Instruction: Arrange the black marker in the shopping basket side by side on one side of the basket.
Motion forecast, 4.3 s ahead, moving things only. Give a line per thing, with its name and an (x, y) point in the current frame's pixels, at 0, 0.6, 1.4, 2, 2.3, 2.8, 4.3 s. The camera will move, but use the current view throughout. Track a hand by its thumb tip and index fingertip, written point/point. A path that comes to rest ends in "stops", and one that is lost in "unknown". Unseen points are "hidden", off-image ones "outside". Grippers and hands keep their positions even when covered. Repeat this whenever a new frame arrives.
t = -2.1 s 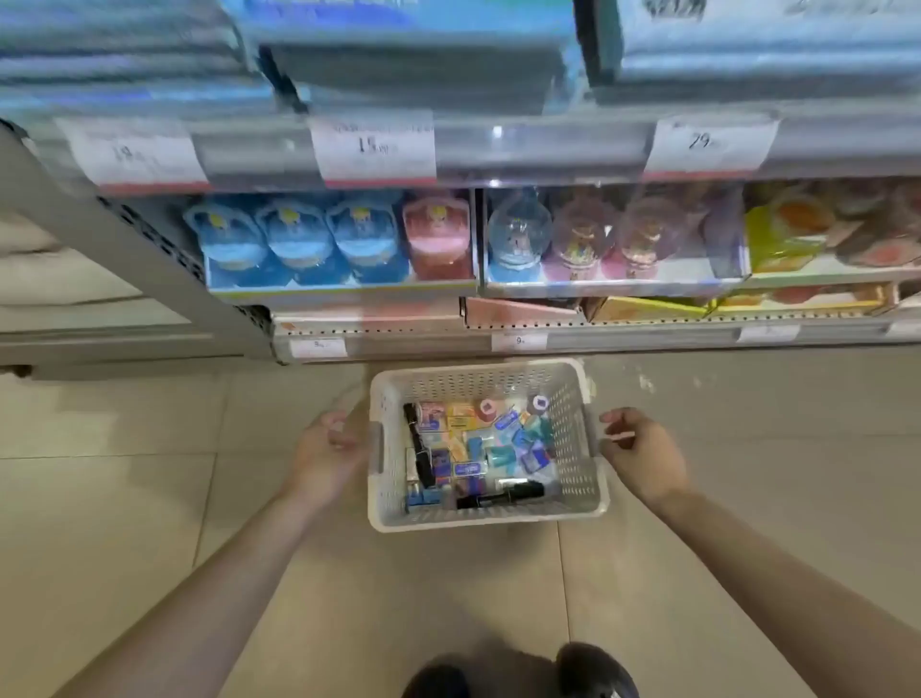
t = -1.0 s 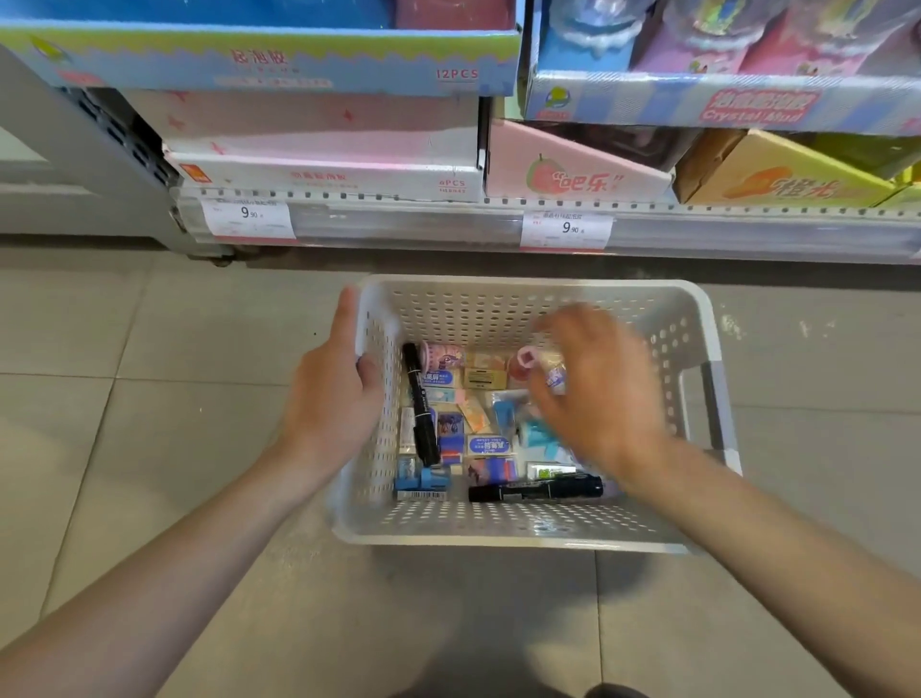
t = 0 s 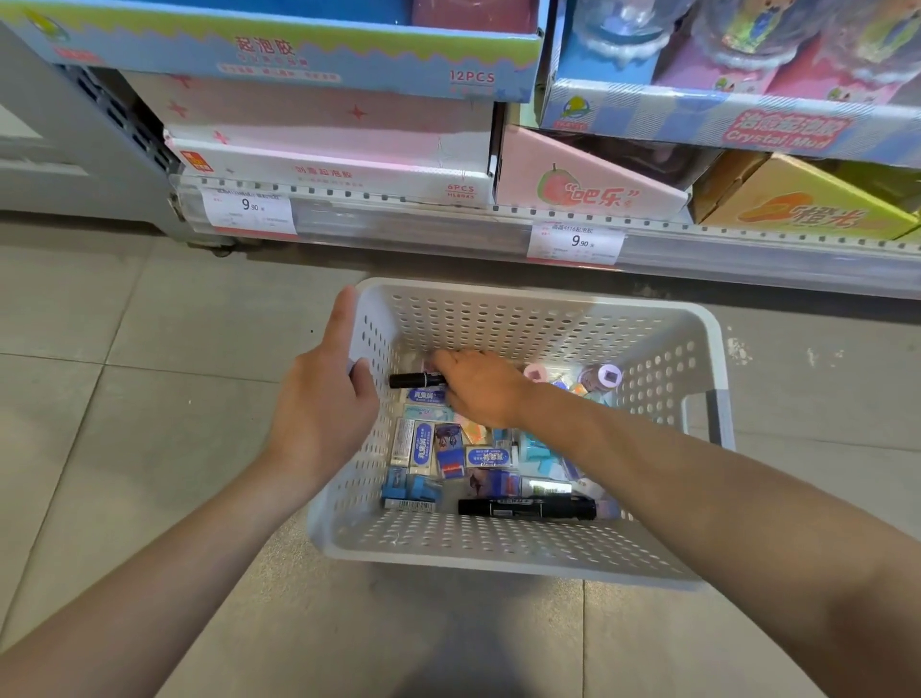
black marker: (429, 380) (466, 478) (460, 432) (423, 401) (429, 367) (445, 380) (464, 365)
black marker: (527, 508) (527, 508) (527, 508) (527, 508) (527, 508) (527, 508) (477, 427)
right hand: (442, 390)/(431, 364) (486, 470)/(469, 458) (485, 433)/(464, 396) (439, 410)/(438, 395) (471, 384)/(450, 358) (469, 406)/(471, 390) (496, 397)/(499, 393)

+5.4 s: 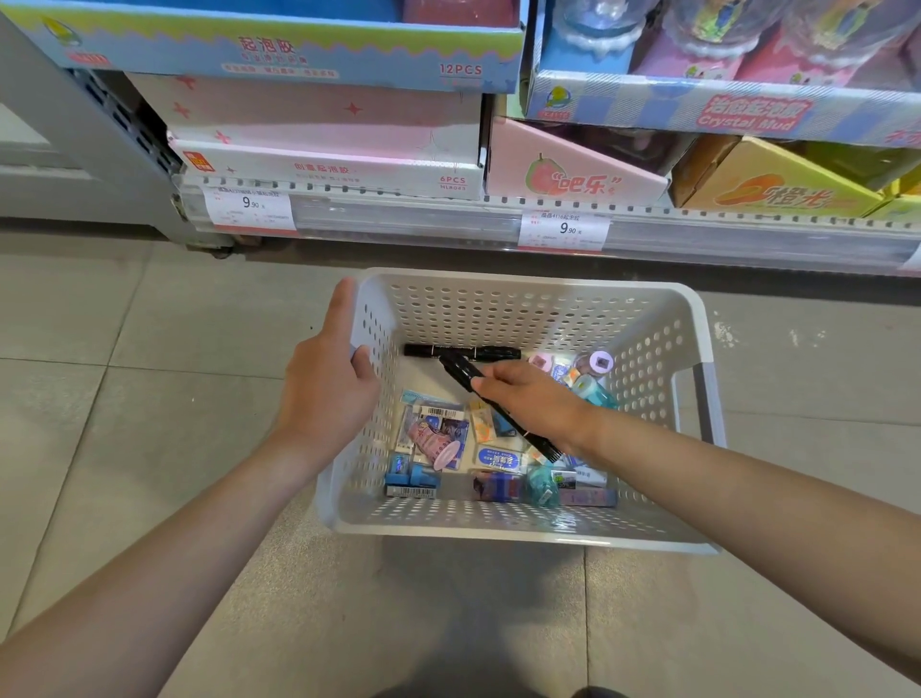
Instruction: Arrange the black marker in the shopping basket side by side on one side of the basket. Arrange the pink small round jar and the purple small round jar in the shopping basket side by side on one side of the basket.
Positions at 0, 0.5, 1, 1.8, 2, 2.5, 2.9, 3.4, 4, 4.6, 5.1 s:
black marker: (499, 406) (455, 373) (457, 362) (460, 370) stops
small pink round jar: (541, 363) (541, 363) (541, 363) (540, 386) (540, 392) (539, 405) (544, 422) (548, 432) (547, 375) (524, 363) (530, 361)
right hand: (473, 379)/(467, 401) (472, 375)/(487, 370) (487, 374)/(494, 377) (551, 368)/(531, 345) (559, 373)/(544, 349) (541, 411)/(543, 399) (559, 438)/(555, 433) (552, 451)/(559, 446) (544, 395)/(532, 361) (575, 410)/(550, 381) (554, 367)/(538, 352)

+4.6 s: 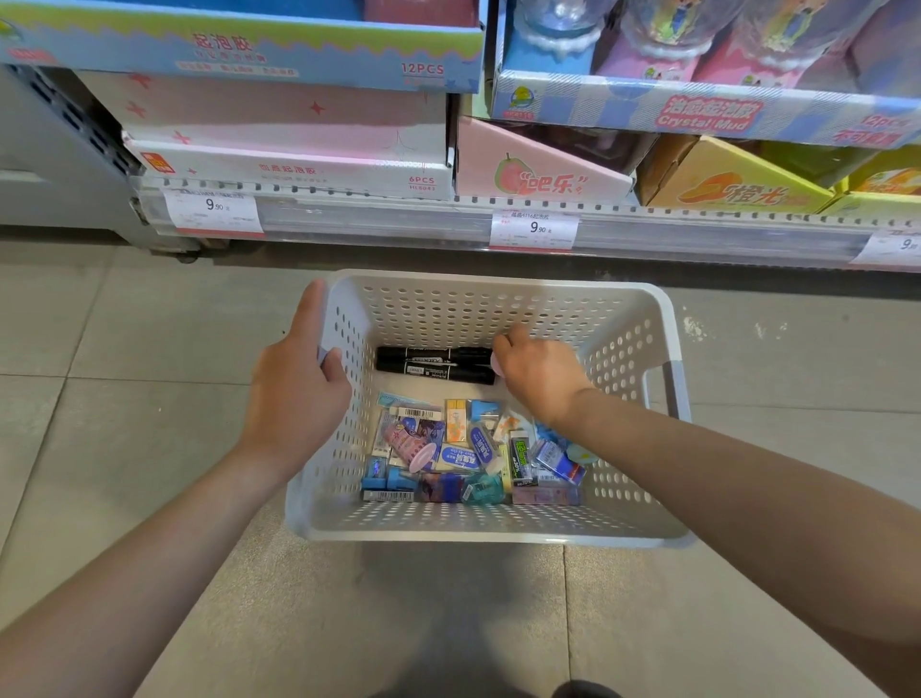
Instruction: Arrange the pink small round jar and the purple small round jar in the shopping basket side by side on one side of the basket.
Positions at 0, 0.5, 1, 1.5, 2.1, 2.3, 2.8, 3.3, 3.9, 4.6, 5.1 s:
small pinkish-lilac round jar: (410, 446) (410, 446) (410, 446) (410, 446) (410, 446) (410, 446) (410, 446) (410, 446) (410, 446) (398, 444) (516, 381)
right hand: (551, 408)/(526, 379) (529, 366)/(513, 351) (548, 368)/(547, 365) (556, 376)/(550, 365) (542, 375)/(562, 361) (545, 373)/(568, 353) (541, 367)/(565, 350) (563, 396)/(566, 381) (555, 417)/(540, 409) (400, 450)/(416, 423) (511, 374)/(534, 358)

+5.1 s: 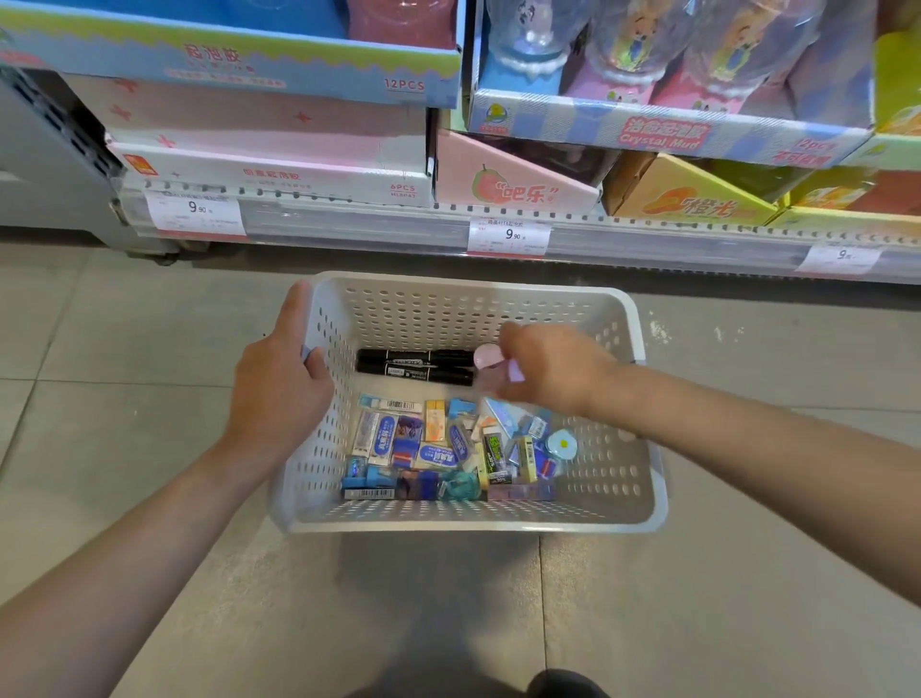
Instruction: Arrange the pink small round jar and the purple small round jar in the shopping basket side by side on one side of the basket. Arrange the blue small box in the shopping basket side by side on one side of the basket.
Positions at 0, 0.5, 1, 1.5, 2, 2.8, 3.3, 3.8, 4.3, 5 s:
small pinkish-lilac round jar: (492, 379) hidden hidden hidden hidden hidden (550, 358) stops
small blue-label box: (394, 406) (394, 406) (394, 406) (394, 406) (394, 406) (394, 406) (394, 406) (386, 400) (367, 399) (366, 400)
right hand: (487, 372)/(510, 357) (556, 352)/(542, 338) (536, 356)/(528, 350) (536, 368)/(532, 362) (543, 367)/(523, 353) (525, 368)/(527, 359) (473, 402)/(472, 395) (397, 397)/(389, 382) (365, 419)/(365, 392) (378, 419)/(397, 418)

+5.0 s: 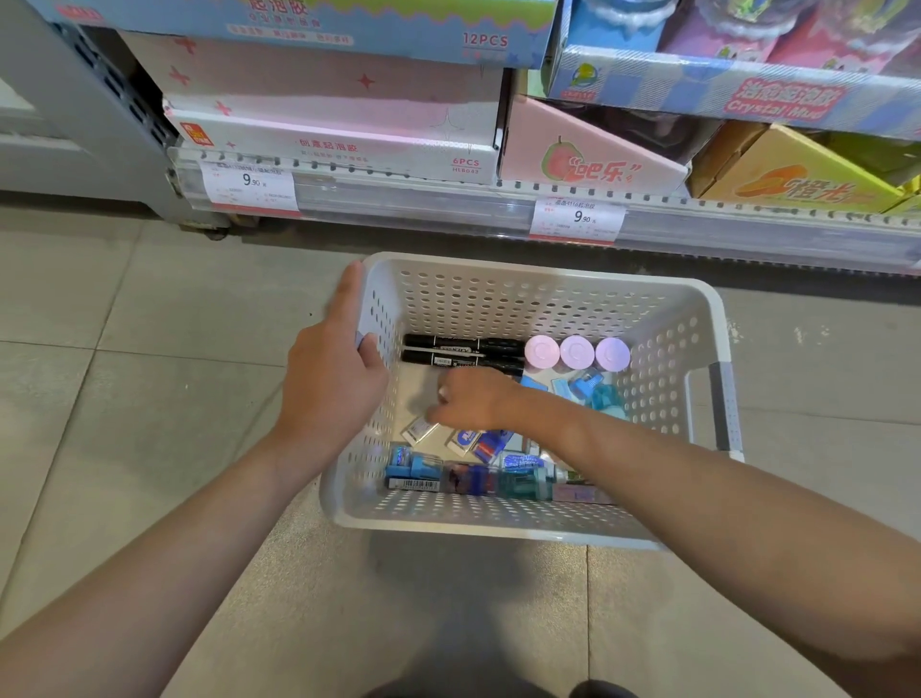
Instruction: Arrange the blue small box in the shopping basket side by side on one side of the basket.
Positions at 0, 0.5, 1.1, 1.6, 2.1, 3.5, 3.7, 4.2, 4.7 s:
small blue-label box: (465, 438) (465, 438) (465, 438) (465, 438) (465, 438) (419, 397) stops
right hand: (425, 409)/(443, 408) (421, 372)/(435, 379) (438, 378)/(444, 390) (456, 387)/(458, 378) (459, 409)/(456, 407) (428, 401)/(442, 422) (428, 400)/(438, 423) (428, 396)/(440, 423) (486, 370)/(484, 382)

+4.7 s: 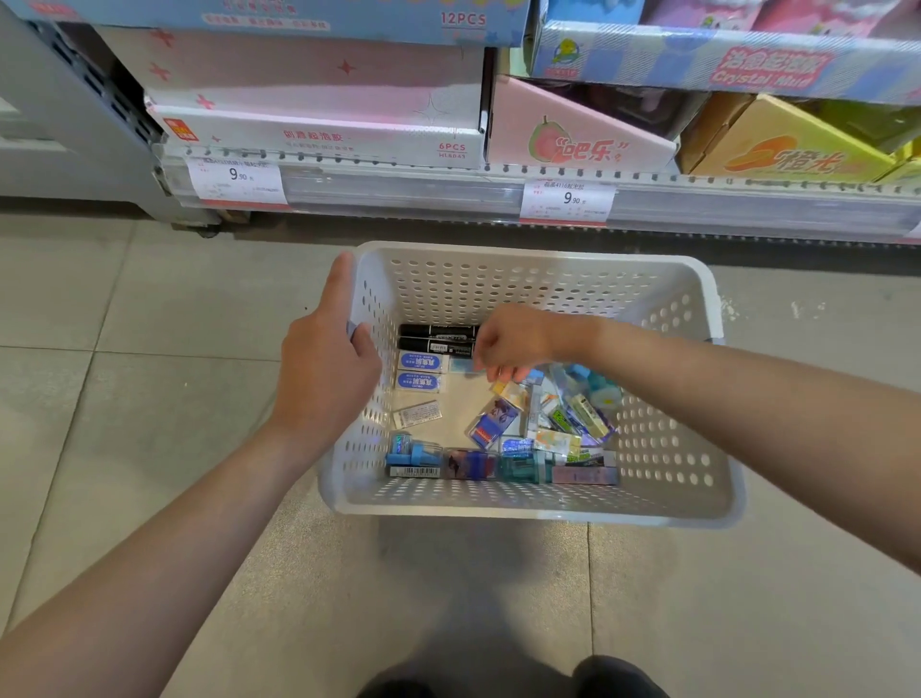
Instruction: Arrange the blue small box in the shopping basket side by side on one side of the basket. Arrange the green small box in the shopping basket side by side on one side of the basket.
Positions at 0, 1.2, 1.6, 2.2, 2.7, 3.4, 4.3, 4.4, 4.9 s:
small blue-label box: (515, 446) hidden hidden (417, 352) (415, 360) stops
right hand: (481, 357)/(479, 368) (524, 453)/(517, 453) (493, 454)/(503, 456) (423, 361)/(423, 346) (434, 372)/(432, 350) (590, 391)/(555, 386) (651, 476)/(592, 482) (646, 469)/(595, 479) (548, 453)/(553, 418)

